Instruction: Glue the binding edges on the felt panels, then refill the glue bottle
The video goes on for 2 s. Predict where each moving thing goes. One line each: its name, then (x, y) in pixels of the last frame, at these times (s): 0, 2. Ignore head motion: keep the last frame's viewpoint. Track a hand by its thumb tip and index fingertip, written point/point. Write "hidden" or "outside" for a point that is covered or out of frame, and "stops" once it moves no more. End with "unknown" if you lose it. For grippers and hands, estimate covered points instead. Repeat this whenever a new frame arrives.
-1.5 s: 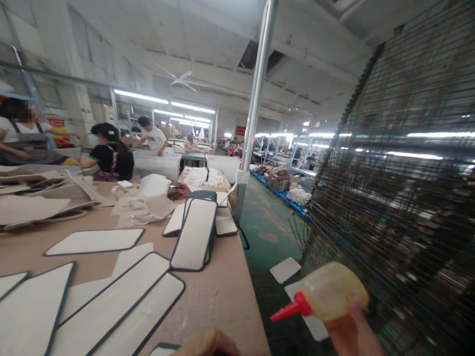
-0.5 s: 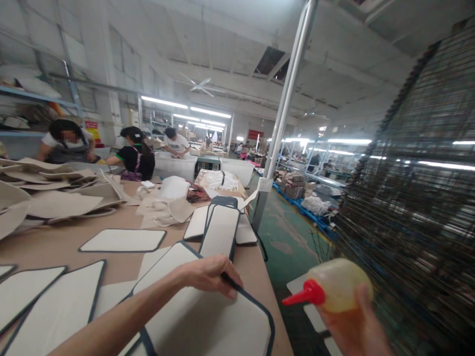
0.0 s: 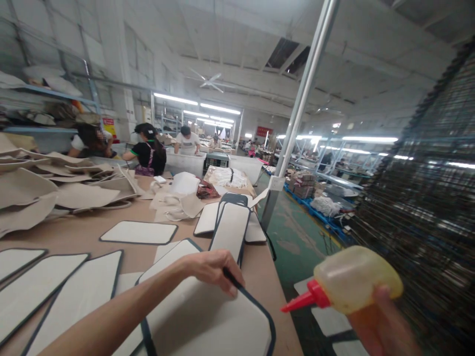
yellow glue bottle with red nozzle: (351, 281) (370, 273)
large cream felt panel with dark binding: (208, 321) (201, 314)
left hand: (242, 305)/(241, 299) (233, 291)/(236, 288)
right hand: (373, 276)/(347, 268) (394, 272)/(370, 252)

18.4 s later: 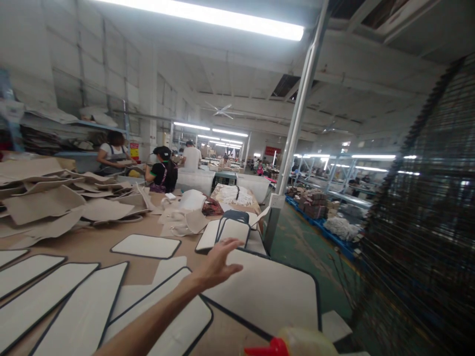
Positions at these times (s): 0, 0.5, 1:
large cream felt panel with dark binding: (263, 294) (243, 295) (210, 321)
left hand: (239, 269)/(243, 247) (247, 270)/(256, 269) (225, 296)/(239, 288)

